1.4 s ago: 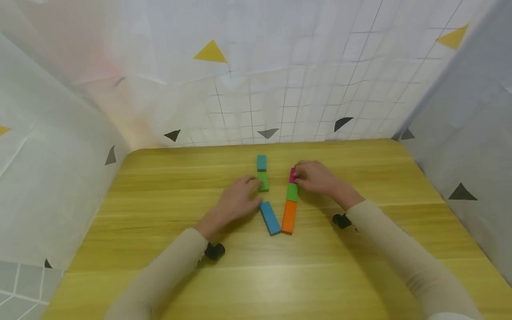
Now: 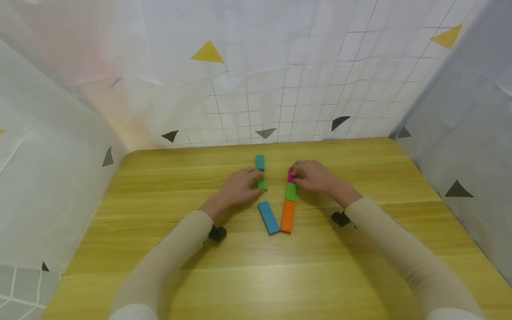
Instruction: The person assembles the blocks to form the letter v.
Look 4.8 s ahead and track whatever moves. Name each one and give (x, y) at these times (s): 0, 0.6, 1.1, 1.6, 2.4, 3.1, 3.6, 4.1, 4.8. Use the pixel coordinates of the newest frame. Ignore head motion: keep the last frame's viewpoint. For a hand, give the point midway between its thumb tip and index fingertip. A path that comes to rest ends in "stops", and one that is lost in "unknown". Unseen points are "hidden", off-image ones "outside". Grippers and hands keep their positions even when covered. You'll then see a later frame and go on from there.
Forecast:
short green block: (262, 182) (261, 182) (258, 183) (258, 183) (258, 190) stops
left hand: (269, 185) (268, 186) (264, 187) (264, 189) (263, 194) (264, 196) stops

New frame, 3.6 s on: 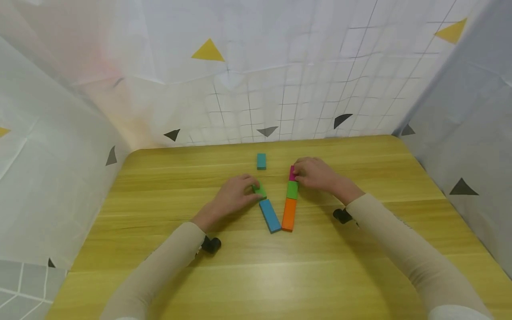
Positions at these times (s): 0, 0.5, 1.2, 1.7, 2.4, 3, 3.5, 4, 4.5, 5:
left hand: (266, 194) (267, 195) (268, 196) (268, 195) (262, 185) (260, 178) (258, 172) (261, 166) (266, 162) (270, 164)

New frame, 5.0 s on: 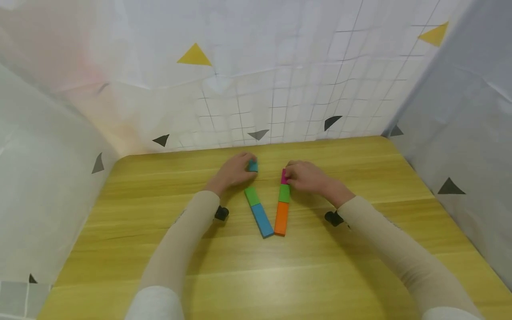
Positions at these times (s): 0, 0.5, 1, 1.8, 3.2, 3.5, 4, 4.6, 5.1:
short teal block: (253, 165) (252, 166) (253, 167) (254, 168) (246, 176) stops
left hand: (262, 167) (261, 169) (261, 170) (262, 171) (255, 179) stops

